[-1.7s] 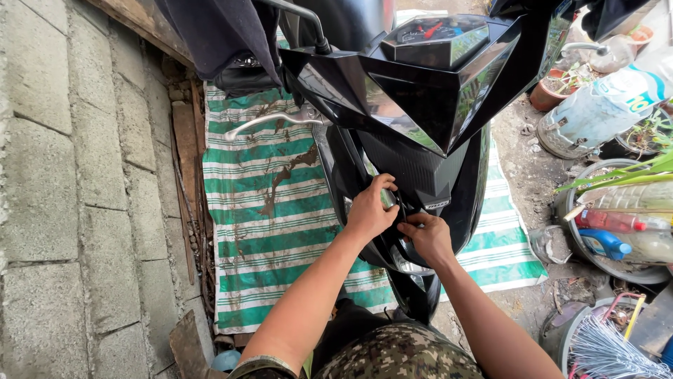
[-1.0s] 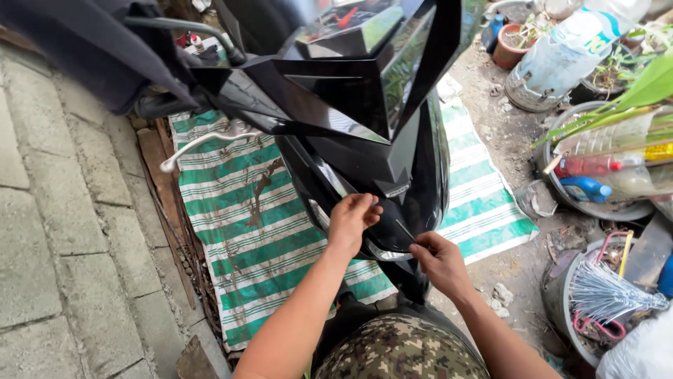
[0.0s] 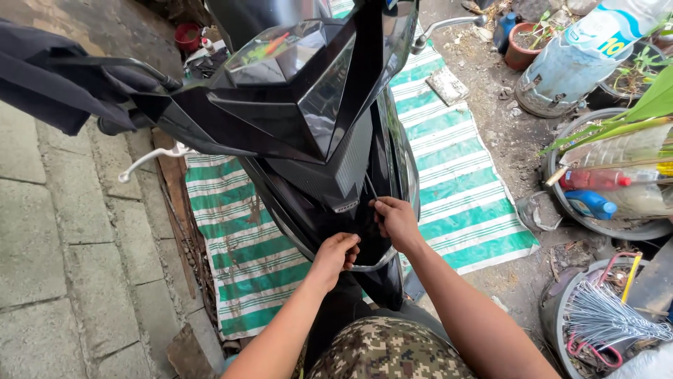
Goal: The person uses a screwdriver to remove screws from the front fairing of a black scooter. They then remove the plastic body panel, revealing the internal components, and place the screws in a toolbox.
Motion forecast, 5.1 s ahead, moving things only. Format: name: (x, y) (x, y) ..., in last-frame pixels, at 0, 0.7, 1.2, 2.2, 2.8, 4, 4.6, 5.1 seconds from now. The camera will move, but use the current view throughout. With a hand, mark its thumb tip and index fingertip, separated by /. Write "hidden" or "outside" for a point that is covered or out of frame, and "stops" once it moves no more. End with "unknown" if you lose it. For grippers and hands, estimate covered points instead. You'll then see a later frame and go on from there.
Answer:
left hand: (357, 236)/(361, 241) (371, 228)/(376, 231) (385, 230)/(385, 239) (384, 226)/(388, 228) (384, 227)/(389, 231) (380, 219)/(385, 232) (386, 233)/(383, 226) (377, 214)/(383, 232)

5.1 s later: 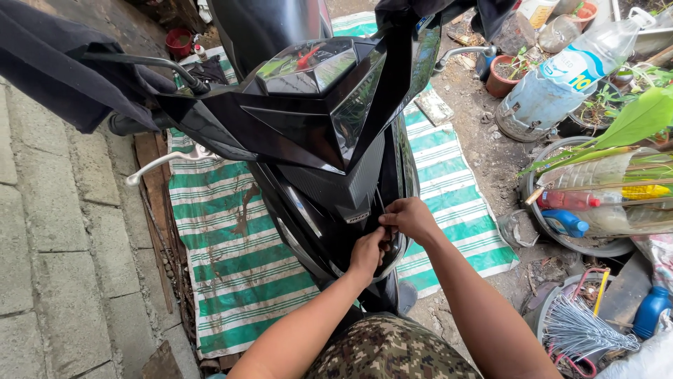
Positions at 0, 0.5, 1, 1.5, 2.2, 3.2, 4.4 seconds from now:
metal hex key: (381, 201) (379, 201) (380, 203) (379, 203) (379, 202) (378, 200) (416, 264)
left hand: (386, 228)/(392, 245) (394, 234)/(394, 246) (391, 238)/(390, 246) (389, 236)/(386, 253) (387, 235)/(389, 248) (387, 230)/(392, 246) (401, 239)/(408, 241)
right hand: (379, 220)/(383, 214) (377, 218)/(382, 216) (380, 222)/(385, 216) (376, 221)/(379, 218) (378, 219)/(379, 215) (374, 212)/(382, 189) (419, 283)/(417, 259)

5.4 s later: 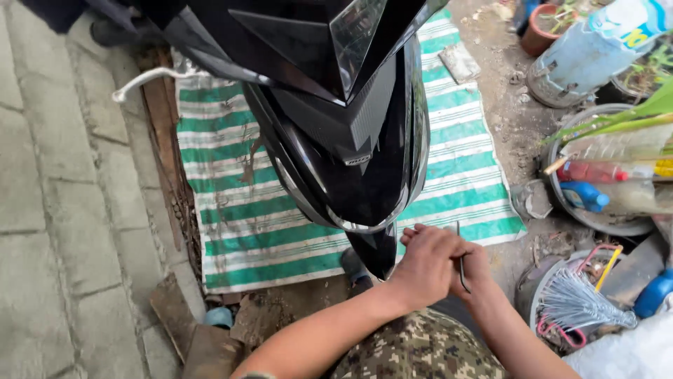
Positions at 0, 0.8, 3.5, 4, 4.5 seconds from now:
metal hex key: (462, 268) (667, 190) outside outside outside
small dark screws: hidden (621, 161) outside outside outside
left hand: (449, 255)/(461, 244) (498, 194)/(491, 195) unknown
right hand: (457, 257)/(424, 232) (653, 179)/(599, 159) outside outside outside

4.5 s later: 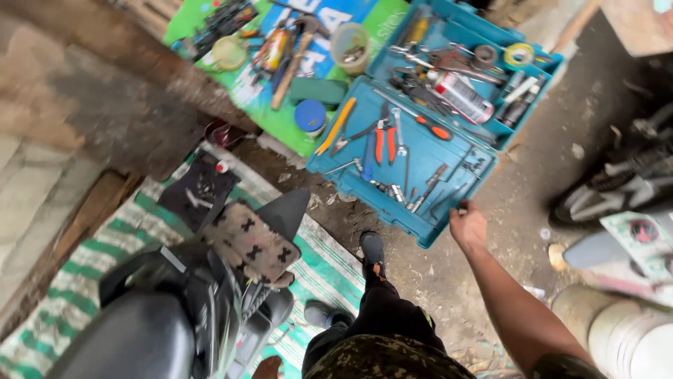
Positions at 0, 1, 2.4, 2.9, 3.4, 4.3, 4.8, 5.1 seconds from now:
right hand: (450, 209)/(456, 203) outside outside outside outside outside outside outside

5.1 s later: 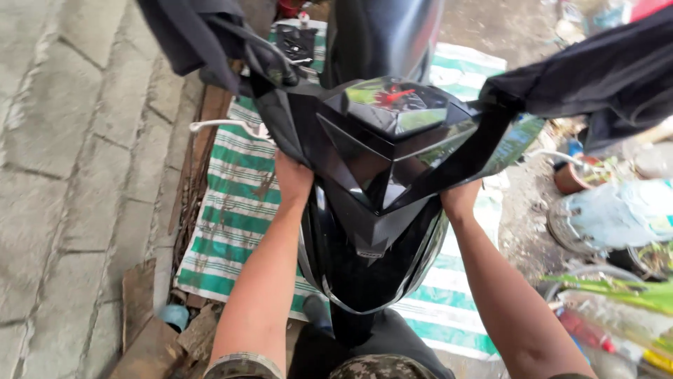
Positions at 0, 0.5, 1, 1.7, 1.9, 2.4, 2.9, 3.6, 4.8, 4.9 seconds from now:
left hand: (307, 152)/(311, 144) (309, 144)/(311, 139) (300, 147)/(299, 144) (303, 151)/(293, 154) (305, 155)/(292, 160) (307, 161)/(292, 169) (302, 182)/(293, 187) (295, 195)/(293, 204) (297, 200)/(295, 213) (294, 201)/(293, 210)
right hand: (445, 172)/(454, 171) (454, 161)/(463, 162) (447, 167)/(455, 167) (453, 177)/(457, 177) (449, 180)/(453, 180) (451, 176)/(453, 177) (452, 183)/(452, 188) (462, 192)/(456, 202) (450, 211)/(446, 206) (449, 213)/(446, 207)

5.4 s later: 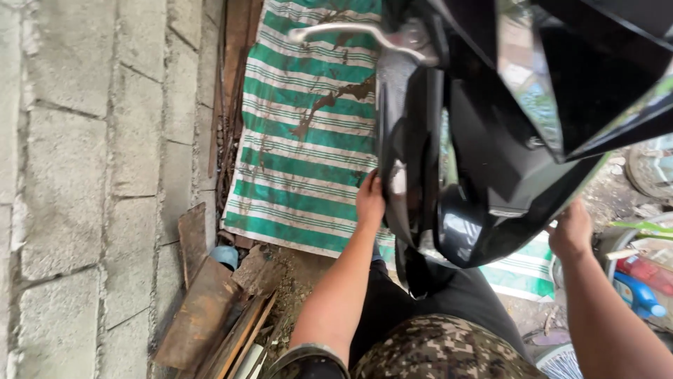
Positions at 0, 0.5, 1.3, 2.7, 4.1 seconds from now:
black scooter front fairing panel: (489, 189) (494, 166) (484, 175) (479, 176) (472, 178)
left hand: (377, 177)/(377, 170) (378, 171)/(381, 166) (390, 152)/(392, 151) (375, 191)/(393, 203) (370, 190)/(392, 188)
right hand: (544, 218)/(560, 193) (554, 228)/(558, 195) (521, 242)/(490, 244) (475, 256)/(429, 250) (480, 255)/(438, 240)

